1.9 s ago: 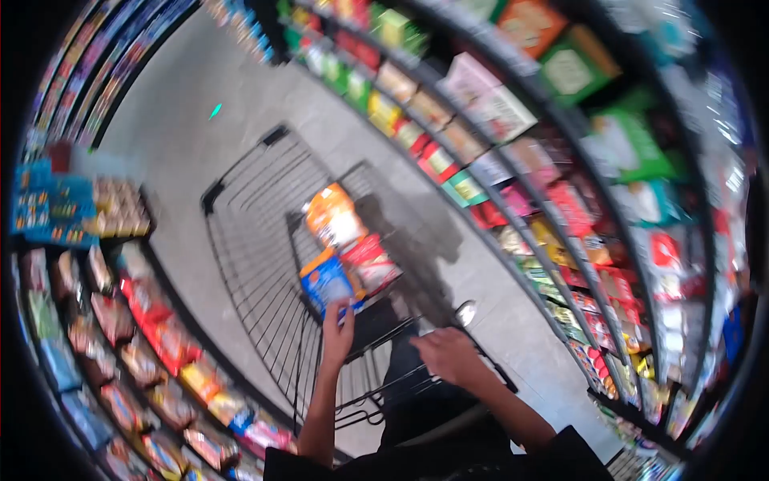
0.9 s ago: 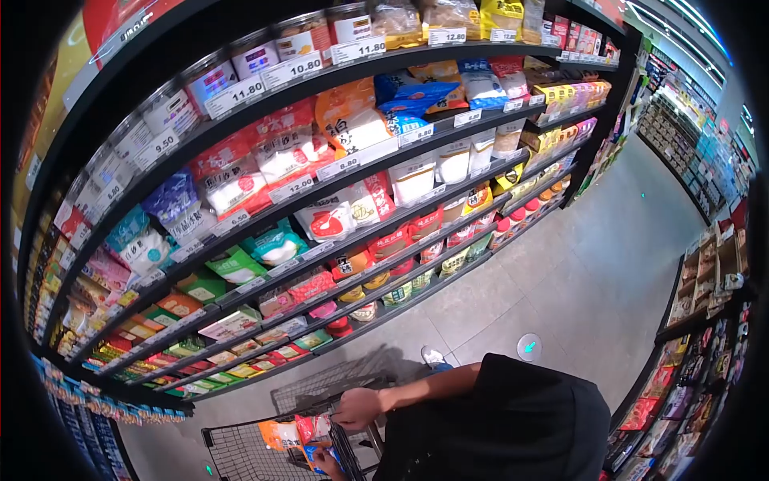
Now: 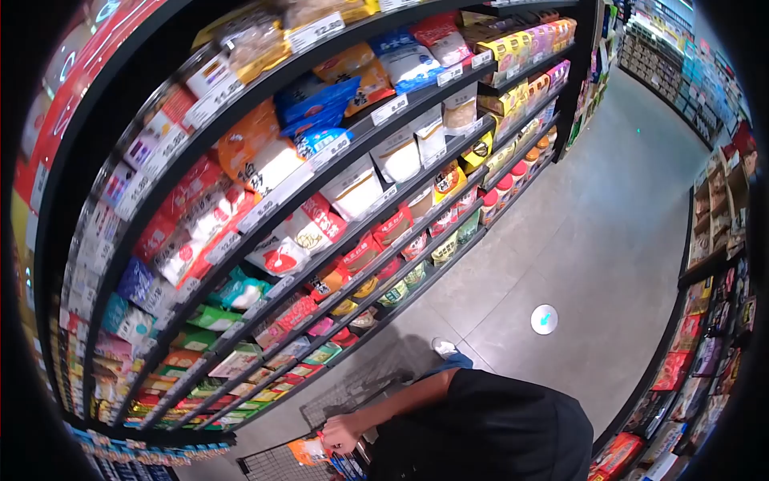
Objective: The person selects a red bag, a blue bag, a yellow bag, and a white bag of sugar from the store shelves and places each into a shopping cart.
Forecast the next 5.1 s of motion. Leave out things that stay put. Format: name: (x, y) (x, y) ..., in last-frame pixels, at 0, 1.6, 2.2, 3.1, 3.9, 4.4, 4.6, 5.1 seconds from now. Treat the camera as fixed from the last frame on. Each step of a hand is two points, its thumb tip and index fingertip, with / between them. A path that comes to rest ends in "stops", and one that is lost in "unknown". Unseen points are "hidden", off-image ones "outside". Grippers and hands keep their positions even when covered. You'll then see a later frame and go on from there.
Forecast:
black wire shopping cart: (306, 461) (282, 428) (284, 472) (273, 468) outside stops
left hand: (316, 471)/(316, 470) (301, 427)/(295, 426) (276, 398)/(276, 392) (280, 425)/(278, 420) (264, 435)/(262, 430) (213, 318)/(206, 306) (206, 270)/(196, 254) (221, 251)/(202, 233)
right hand: (341, 448)/(338, 445) (344, 403)/(332, 403) (358, 440)/(355, 439) (341, 461)/(342, 451) (324, 473)/(322, 467) (232, 267)/(229, 256) (221, 194)/(224, 176) (223, 181)/(220, 178)

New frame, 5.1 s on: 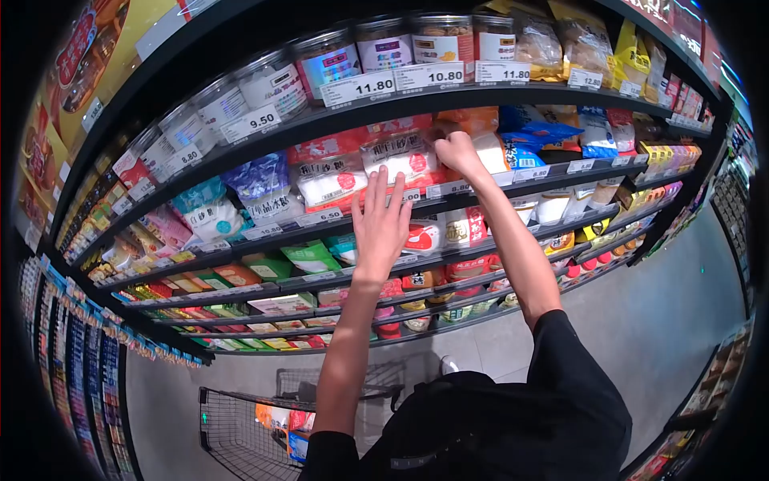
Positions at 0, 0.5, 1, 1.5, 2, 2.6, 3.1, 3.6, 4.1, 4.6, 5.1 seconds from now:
black wire shopping cart: (264, 435) (264, 435) (264, 435) (264, 435) (264, 435) (264, 435) (264, 435) (264, 435) (264, 435) (264, 435) (242, 451)
red and white granulated sugar bag: (400, 153) (397, 158) (417, 150) (422, 162) (416, 290) (407, 329) (390, 337) (330, 363) (265, 428) (242, 451) (254, 443)
left hand: (407, 204)/(398, 175) (380, 181)/(364, 171) (392, 159)/(378, 156) (397, 165)/(400, 164) (404, 319)/(394, 300) (396, 357)/(388, 336) (370, 353)/(373, 341) (323, 374)/(333, 364) (293, 441)/(276, 425) (254, 461)/(246, 456) (263, 450)/(260, 448)
right hand: (434, 139)/(427, 133) (425, 150)/(419, 139) (442, 132)/(434, 123) (452, 147)/(443, 146) (446, 272)/(435, 266) (438, 295)/(424, 294) (419, 305)/(407, 306) (346, 321)/(340, 327) (272, 390)/(273, 394) (299, 427)/(288, 417) (306, 424)/(296, 418)

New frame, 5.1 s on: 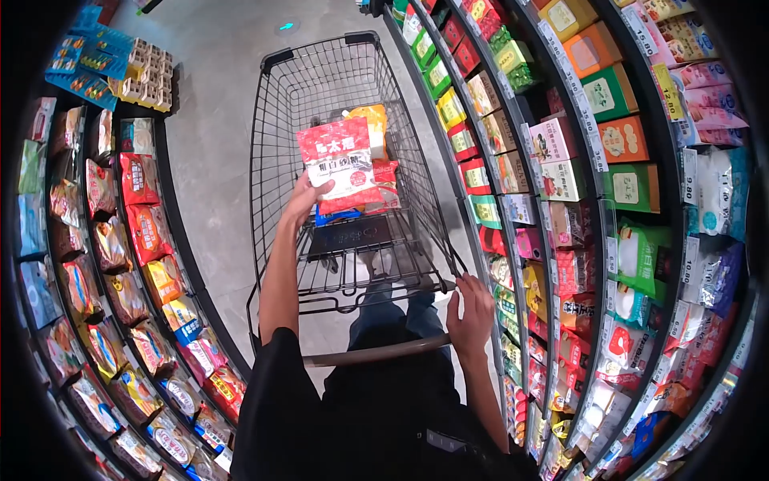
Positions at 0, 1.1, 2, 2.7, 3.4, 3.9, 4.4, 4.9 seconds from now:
black wire shopping cart: (345, 192) (365, 156) (371, 195) (374, 201) (388, 198) stops
red and white granulated sugar bag: (339, 164) (326, 131) (345, 161) stops
left hand: (334, 182)/(329, 167) (326, 157)/(301, 143) (479, 299)/(477, 279) (486, 319)/(505, 297) (507, 323)/(519, 304) (503, 317)/(514, 298) (508, 323)/(516, 304) (502, 318)/(515, 302)
right hand: (457, 295)/(461, 280) (470, 294)/(468, 279) (472, 336)/(474, 330) (484, 351)/(489, 329) (490, 351)/(487, 334) (493, 350)/(490, 337) (503, 345)/(496, 330) (498, 346)/(493, 333)

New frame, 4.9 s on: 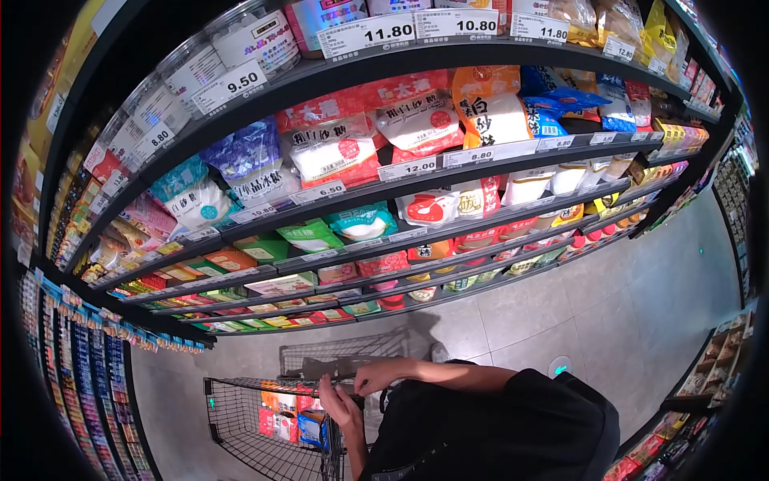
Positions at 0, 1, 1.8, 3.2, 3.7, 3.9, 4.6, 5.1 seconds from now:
black wire shopping cart: (279, 423) (276, 423) (268, 425) stops
left hand: (339, 388)/(327, 377) (343, 389)/(331, 378) (361, 379)/(359, 374) stops
right hand: (363, 396)/(360, 393) (359, 386)/(355, 384) (371, 345)/(366, 337) (376, 254)/(372, 230) (360, 336)/(355, 327) (359, 333)/(354, 323) (357, 342)/(351, 333) (357, 345)/(351, 337)

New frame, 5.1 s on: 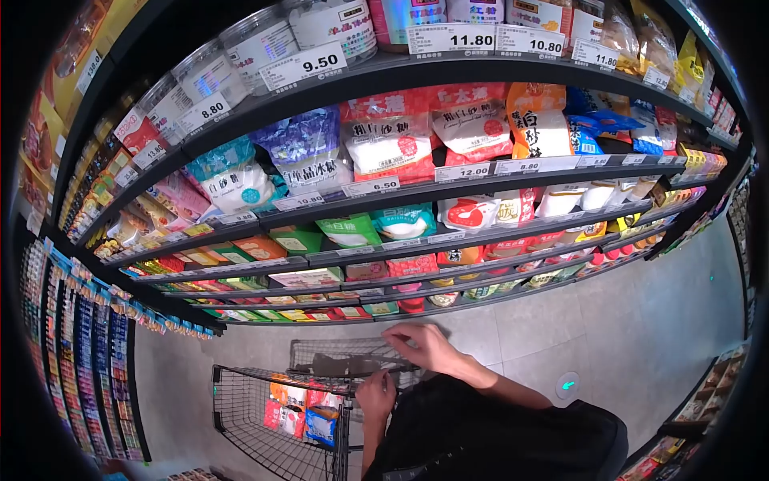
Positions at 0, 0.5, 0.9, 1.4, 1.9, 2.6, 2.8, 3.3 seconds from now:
black wire shopping cart: (286, 418) (288, 419) (279, 421) (258, 418) (247, 414) (247, 416) (248, 416) (239, 424)
left hand: (389, 377)/(387, 372) (382, 376)/(381, 371) (363, 372)/(361, 371) (334, 372)/(332, 371) (325, 371)/(324, 368) (326, 372)/(325, 369) (327, 372)/(326, 369) (320, 332)/(318, 324)
right hand: (395, 343)/(389, 334) (393, 347)/(386, 338) (389, 350)/(382, 342) (372, 358)/(366, 350) (355, 361)/(351, 353) (354, 361)/(347, 353) (354, 362)/(347, 354) (348, 243)/(345, 225)

